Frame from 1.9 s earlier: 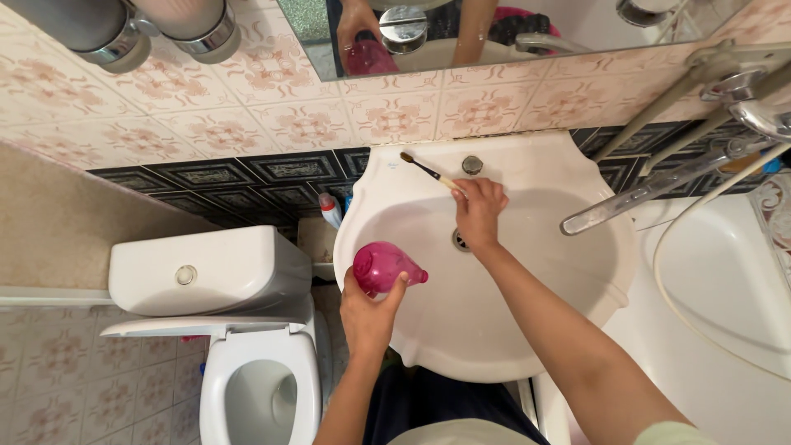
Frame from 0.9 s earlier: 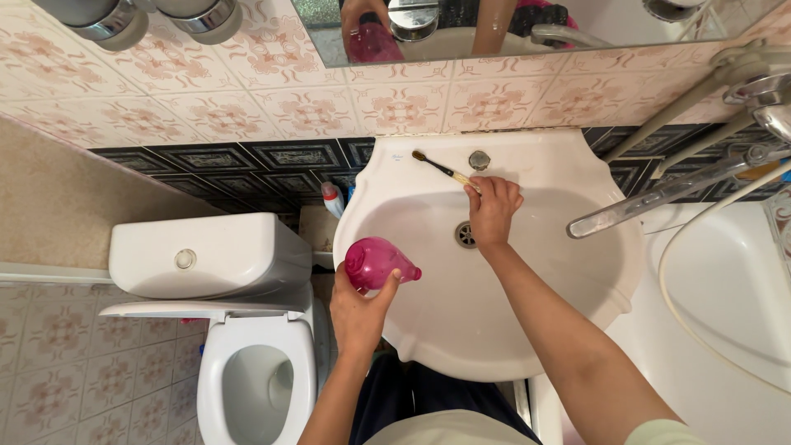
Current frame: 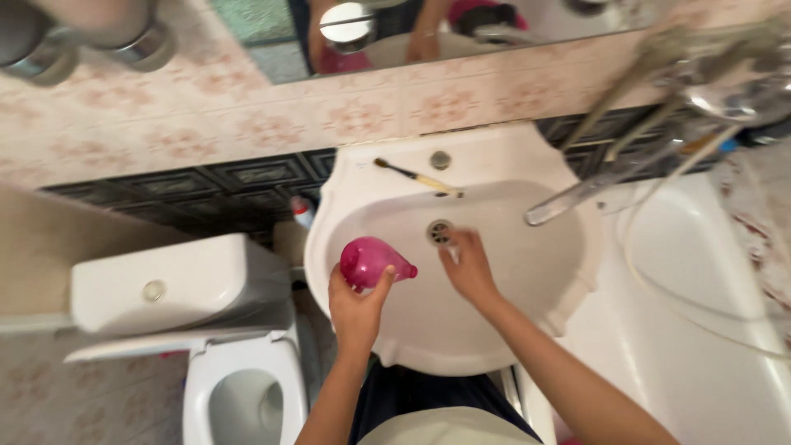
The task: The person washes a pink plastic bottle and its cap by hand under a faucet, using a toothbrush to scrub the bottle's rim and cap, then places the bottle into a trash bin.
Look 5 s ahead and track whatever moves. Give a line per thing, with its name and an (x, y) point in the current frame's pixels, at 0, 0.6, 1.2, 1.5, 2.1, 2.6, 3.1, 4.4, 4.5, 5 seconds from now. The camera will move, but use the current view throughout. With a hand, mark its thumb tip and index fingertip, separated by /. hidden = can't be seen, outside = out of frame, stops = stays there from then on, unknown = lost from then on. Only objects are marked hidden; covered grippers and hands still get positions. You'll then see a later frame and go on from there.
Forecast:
pink plastic bottle: (373, 263) (462, 271) (491, 260) (505, 240) (515, 236) (515, 237) (514, 236) (511, 237) (511, 238) (505, 247)
left hand: (389, 267)/(351, 261) (437, 268)/(442, 280) (506, 265)/(495, 240) (519, 242)/(511, 222) (532, 234)/(519, 214) (531, 233)/(521, 218) (530, 234)/(519, 220) (524, 236)/(516, 222) (525, 236)/(517, 222) (512, 239)/(503, 226)
right hand: (443, 251)/(447, 234) (471, 273)/(482, 263) (529, 278)/(555, 255) outside outside outside outside outside outside outside

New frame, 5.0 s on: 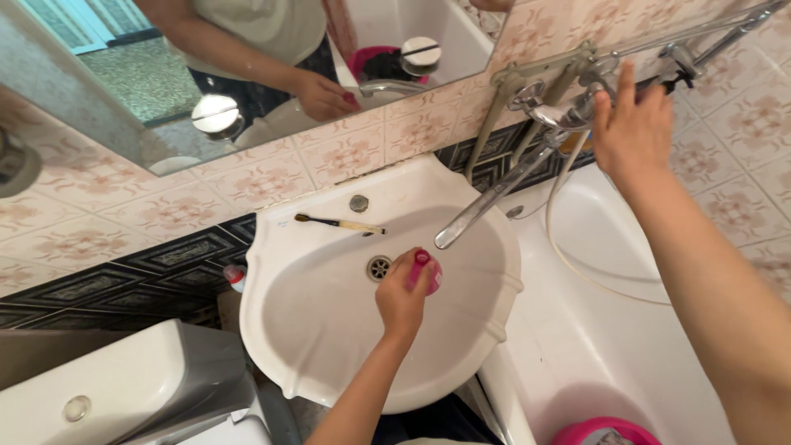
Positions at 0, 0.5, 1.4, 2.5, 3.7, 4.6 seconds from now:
pink plastic bottle: (424, 273) (377, 293) (363, 299) (359, 305) (355, 315) (343, 293)
chrome faucet lever: (606, 93) (627, 97) stops
left hand: (427, 265)/(418, 254) (386, 282)/(376, 271) (365, 287)/(356, 279) (360, 297)/(356, 287) (356, 298)/(351, 291) (362, 301)/(327, 279)
right hand: (600, 98)/(627, 66) (521, 236)/(536, 208) (452, 317)/(453, 297) (416, 320)/(413, 307) (396, 324)/(398, 298) (369, 341)/(388, 281)

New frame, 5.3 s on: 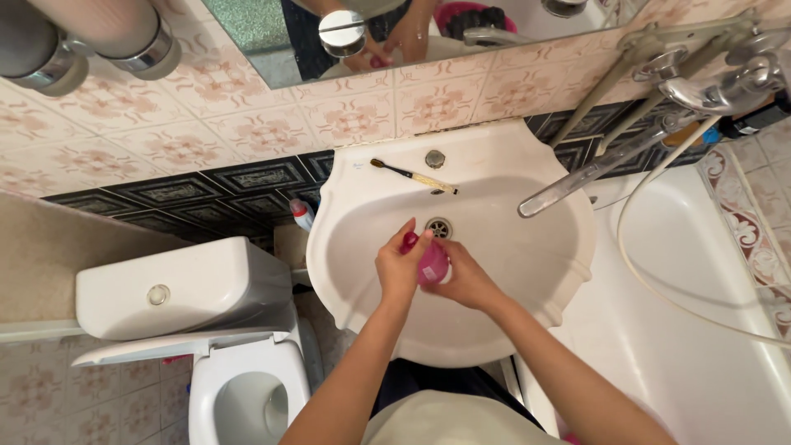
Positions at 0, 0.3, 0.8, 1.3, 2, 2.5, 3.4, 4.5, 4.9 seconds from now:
pink plastic bottle: (426, 258) (417, 245) (401, 240) (386, 238) (361, 208) (356, 204) (353, 200) (485, 183) (388, 194)
black and cream toothbrush: (414, 176) (414, 176) (413, 172) (418, 178) (461, 231) (470, 239) (485, 236) (526, 254) (506, 252)
left hand: (431, 235)/(413, 222) (441, 262)/(405, 230) (419, 260)/(387, 234) (400, 256)/(372, 226) (377, 218)/(345, 199) (372, 208)/(347, 201) (372, 201)/(341, 205) (507, 182)/(476, 179) (406, 196)/(370, 186)
right hand: (426, 285)/(435, 241) (420, 280)/(433, 234) (441, 198)/(439, 176) (438, 201)/(443, 196) (490, 256)/(486, 252) (498, 264)/(493, 259) (511, 262)/(506, 255) (552, 285)/(547, 278) (535, 280)/(530, 273)

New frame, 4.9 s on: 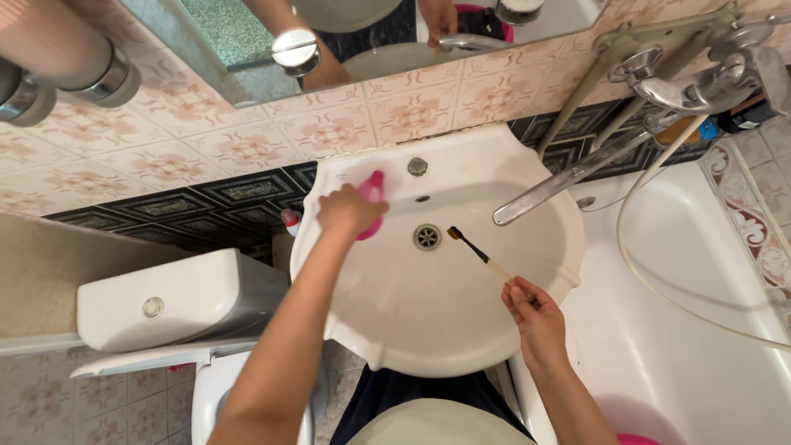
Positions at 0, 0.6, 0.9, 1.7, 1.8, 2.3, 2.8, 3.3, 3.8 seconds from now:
pink plastic bottle: (370, 205) (315, 310) (353, 337) (389, 246) (430, 289) (391, 276) (370, 269) (375, 269) (377, 304)
black and cream toothbrush: (488, 261) (497, 266) (516, 276) (576, 293) (571, 292) (551, 290) (535, 296) (528, 294) (527, 294)
left hand: (386, 207)/(352, 197) (335, 306)/(309, 293) (372, 341)/(351, 325) (427, 278)/(416, 260) (442, 302)/(424, 278) (410, 283)/(383, 267) (392, 273)/(377, 273) (388, 275)/(368, 270) (379, 321)/(384, 273)
right hand: (518, 290)/(514, 282) (527, 295)/(524, 287) (542, 308)/(539, 299) (593, 334)/(593, 323) (589, 331)/(589, 320) (571, 328)/(570, 317) (560, 329)/(559, 317) (553, 328)/(552, 316) (553, 327)/(551, 315)

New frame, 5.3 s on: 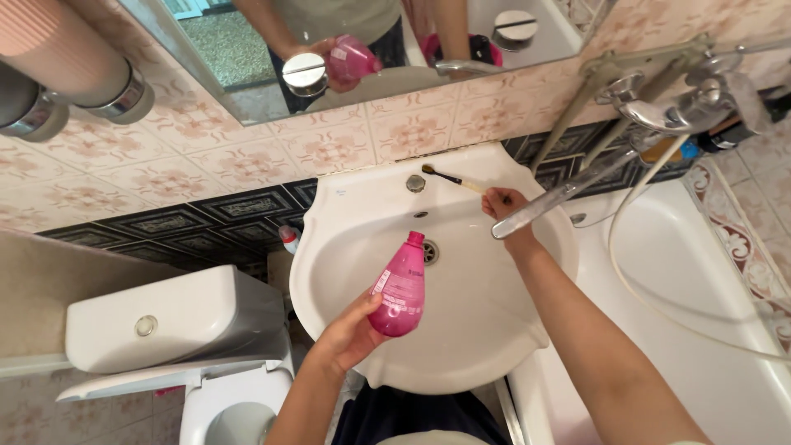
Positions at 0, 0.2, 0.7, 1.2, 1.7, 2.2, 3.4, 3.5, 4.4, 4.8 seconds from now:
pink plastic bottle: (400, 288) (401, 290) (409, 293) (416, 265) (418, 282) (483, 250) (482, 246) (482, 247) (443, 272) (449, 280)
chrome faucet lever: (745, 101) (745, 101) (745, 101) (745, 101) (745, 101) (745, 101) (720, 101) (719, 101) (743, 104) (743, 104)
left hand: (376, 294)/(396, 282) (384, 302)/(399, 282) (402, 283)/(405, 268) (425, 289)/(410, 253) (427, 281)/(419, 261) (499, 247)/(487, 230) (498, 244)/(485, 226) (497, 243)/(486, 226) (434, 256)/(430, 250) (422, 261)/(426, 257)
right hand: (488, 190)/(488, 193) (482, 191)/(490, 193) (483, 191)/(488, 189) (483, 193)/(488, 188) (486, 198)/(491, 183) (718, 130)/(783, 99) (715, 93)/(728, 66) (715, 94)/(730, 66) (507, 297)/(513, 274) (447, 327)/(473, 260)

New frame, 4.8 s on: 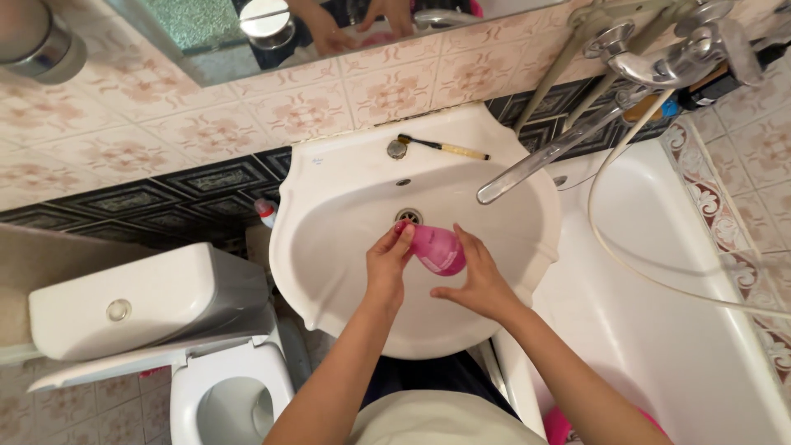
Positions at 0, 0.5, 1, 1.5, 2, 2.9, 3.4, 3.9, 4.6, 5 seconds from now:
pink plastic bottle: (434, 247) (462, 277) (471, 272) (428, 284) (461, 276) (438, 312) (449, 283) (369, 323) outside outside
left hand: (406, 229)/(409, 224) (346, 256)/(345, 251) (320, 263)/(323, 257) (320, 261)/(326, 257) (319, 262)/(327, 258) (327, 266)/(334, 262) (308, 285)/(317, 280) (347, 344)/(327, 314) outside outside
right hand: (432, 294)/(458, 226) (481, 300)/(457, 251) (488, 300)/(456, 256) (441, 307)/(434, 256) (456, 300)/(466, 245) (441, 327)/(454, 254) (469, 291)/(465, 272) (364, 355)/(396, 303) outside outside

